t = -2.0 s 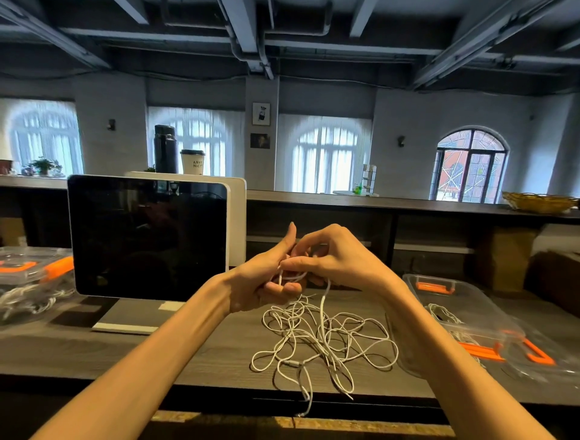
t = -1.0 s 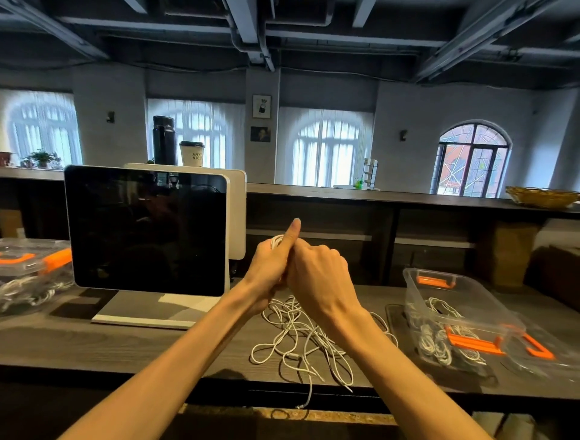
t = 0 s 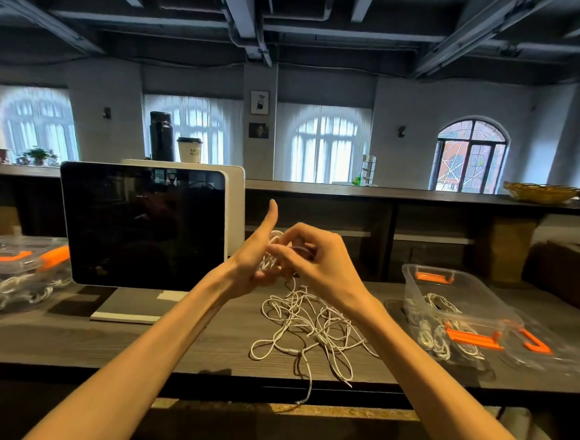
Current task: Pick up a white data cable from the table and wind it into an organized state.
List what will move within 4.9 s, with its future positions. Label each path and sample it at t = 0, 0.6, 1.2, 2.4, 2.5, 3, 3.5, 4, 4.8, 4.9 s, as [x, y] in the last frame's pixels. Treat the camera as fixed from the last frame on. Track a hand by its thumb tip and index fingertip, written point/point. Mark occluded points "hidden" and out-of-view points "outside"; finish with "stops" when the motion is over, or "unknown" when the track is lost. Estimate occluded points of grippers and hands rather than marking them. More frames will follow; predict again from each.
white data cable: [271, 254] [263, 248] [254, 237] [260, 261] [261, 258] [246, 242] [274, 272] [262, 247] [268, 254] [271, 254]
left hand: [278, 206]/[289, 261] [278, 219]/[284, 252] [265, 213]/[277, 230] [278, 233]/[291, 256] [277, 236]/[292, 255] [272, 222]/[264, 253] [288, 232]/[294, 280] [282, 234]/[292, 258] [277, 226]/[292, 250] [281, 227]/[296, 260]
right hand: [271, 250]/[278, 245] [309, 244]/[302, 262] [278, 292]/[273, 292] [310, 252]/[305, 272] [303, 254]/[299, 272] [275, 285]/[279, 299] [281, 256]/[283, 256] [298, 248]/[295, 265] [279, 265]/[280, 286] [275, 265]/[274, 288]

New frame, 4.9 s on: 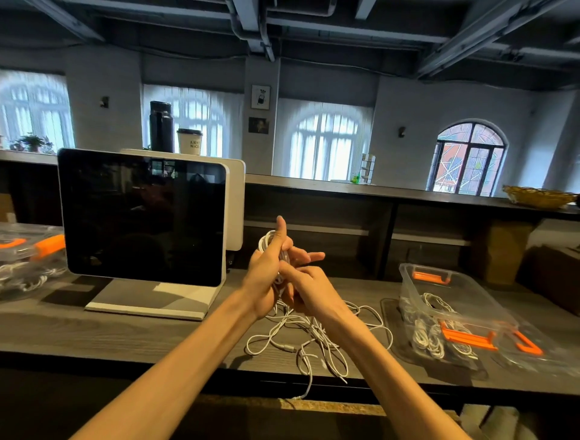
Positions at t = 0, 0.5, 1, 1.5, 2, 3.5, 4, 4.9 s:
white data cable: [271, 249] [247, 240] [262, 248] [289, 262] [262, 247] [274, 269] [295, 277] [307, 272]
left hand: [283, 222]/[297, 255] [263, 216]/[265, 241] [288, 227]/[281, 256] [305, 245]/[281, 282] [293, 235]/[277, 260] [297, 245]/[304, 258] [296, 225]/[282, 285] [332, 292]/[328, 248]
right hand: [275, 260]/[273, 284] [281, 278]/[283, 298] [284, 261]/[285, 267] [296, 249]/[296, 249] [305, 248]/[303, 264] [285, 300]/[281, 303] [285, 277]/[291, 263] [305, 263]/[299, 272]

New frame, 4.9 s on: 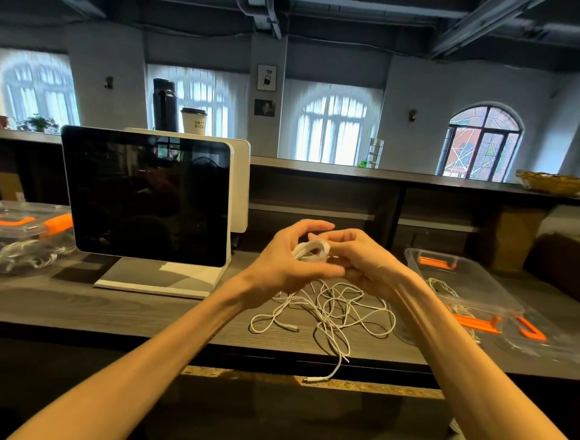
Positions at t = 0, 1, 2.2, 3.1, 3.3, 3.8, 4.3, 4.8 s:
white data cable: [311, 251] [288, 252] [286, 235] [298, 251] [299, 253] [294, 254] [291, 247] [299, 262]
left hand: [336, 272]/[333, 229] [301, 218]/[292, 265] [303, 223]/[299, 248] [300, 216]/[309, 264] [304, 228]/[309, 268] [302, 227]/[309, 269] [296, 223]/[294, 266] [305, 229]/[315, 263]
right hand: [309, 242]/[303, 251] [295, 261]/[295, 266] [306, 261]/[303, 272] [298, 254]/[305, 272] [300, 257]/[302, 262] [303, 256]/[303, 252] [300, 254]/[298, 248] [324, 232]/[318, 233]

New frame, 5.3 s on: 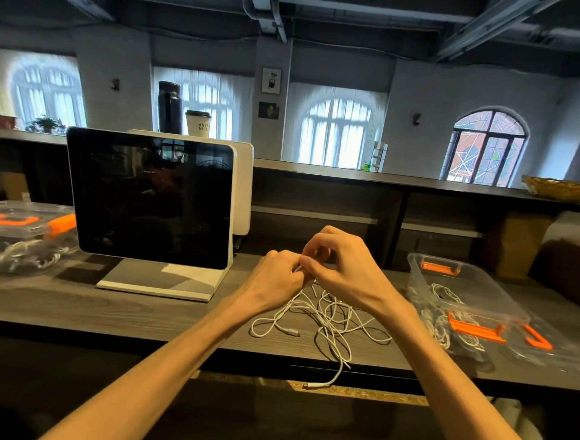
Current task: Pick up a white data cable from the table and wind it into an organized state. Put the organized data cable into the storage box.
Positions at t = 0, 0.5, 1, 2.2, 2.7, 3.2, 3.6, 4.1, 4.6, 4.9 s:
white data cable: [298, 269] [291, 309] [312, 282] [402, 263] [486, 257] [458, 296] stops
white data cable: [332, 324] [332, 324] [332, 324] [332, 324] [332, 324] [332, 324] [332, 324] [334, 315] [316, 309] [313, 311]
left hand: [313, 264]/[303, 283] [314, 316]/[300, 322] [311, 293]/[320, 291] [407, 239]/[418, 269] [462, 243]/[454, 243] [440, 259]/[445, 256] [411, 252]/[417, 253] [304, 334]/[312, 327] [310, 318]/[312, 316] [305, 325]/[305, 308]
right hand: [298, 257]/[301, 259] [347, 211]/[343, 217] [308, 265]/[317, 277] [426, 247]/[415, 259] [467, 252]/[478, 261] [456, 279]/[465, 273] [415, 254]/[423, 261] [325, 348]/[334, 337] [319, 302]/[320, 311] [325, 297]/[325, 305]

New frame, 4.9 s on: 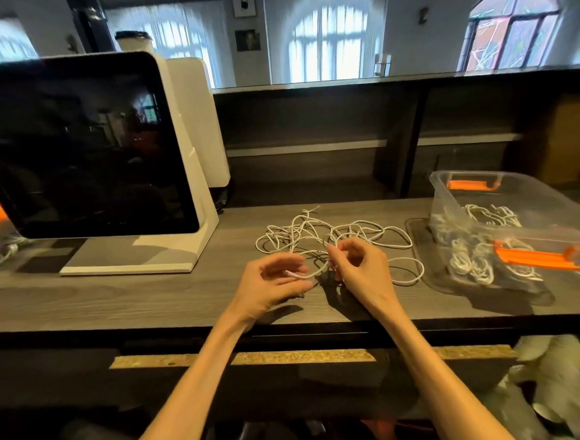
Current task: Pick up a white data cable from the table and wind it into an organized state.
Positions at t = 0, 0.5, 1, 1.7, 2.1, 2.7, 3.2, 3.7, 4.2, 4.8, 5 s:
white data cable: [319, 261] [320, 224] [358, 191] [326, 229] [341, 216] [306, 110] [270, 112] [259, 150] [286, 150] [296, 163] [303, 156]
left hand: [306, 283]/[304, 263] [289, 171]/[295, 172] [277, 65]/[288, 91] [249, 62]/[279, 73] [271, 79]/[271, 108] [271, 58]/[277, 99] [295, 70]/[304, 95] [262, 62]/[257, 104] [285, 55]/[301, 143] [308, 88]/[334, 139] [328, 136]/[322, 168]
right hand: [328, 246]/[330, 254] [321, 190]/[317, 200] [299, 69]/[295, 80] [282, 124]/[280, 137] [290, 122]/[291, 136] [309, 100]/[303, 128] [293, 130]/[288, 152] [297, 146]/[293, 164] [285, 111]/[291, 87] [306, 122]/[301, 126] [305, 113]/[304, 116]

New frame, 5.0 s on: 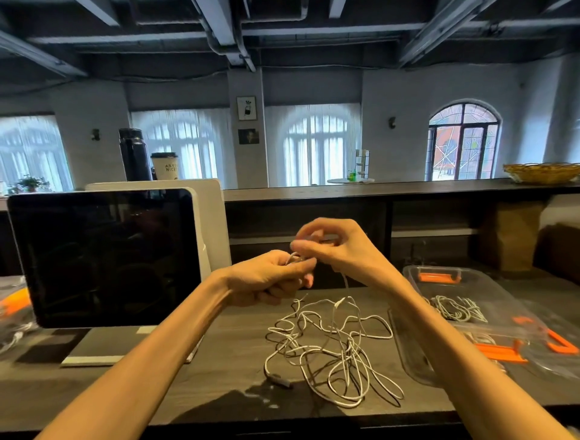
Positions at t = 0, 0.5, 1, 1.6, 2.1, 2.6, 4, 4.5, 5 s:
white data cable: [295, 259] [283, 243] [263, 234] [280, 251] [260, 244] [245, 229] [271, 249] [265, 258] [273, 251]
left hand: [313, 259]/[310, 281] [284, 218]/[298, 235] [275, 217]/[277, 245] [284, 206]/[292, 259] [275, 221]/[284, 248] [259, 211]/[265, 238] [285, 237]/[275, 272] [272, 229]/[282, 246] [292, 252]/[291, 272]
right hand: [297, 244]/[296, 242] [285, 255]/[283, 262] [284, 253]/[281, 260] [282, 247]/[291, 236] [303, 242]/[299, 259] [278, 277]/[278, 290] [302, 255]/[304, 267] [295, 291]/[288, 284] [277, 274]/[276, 275]

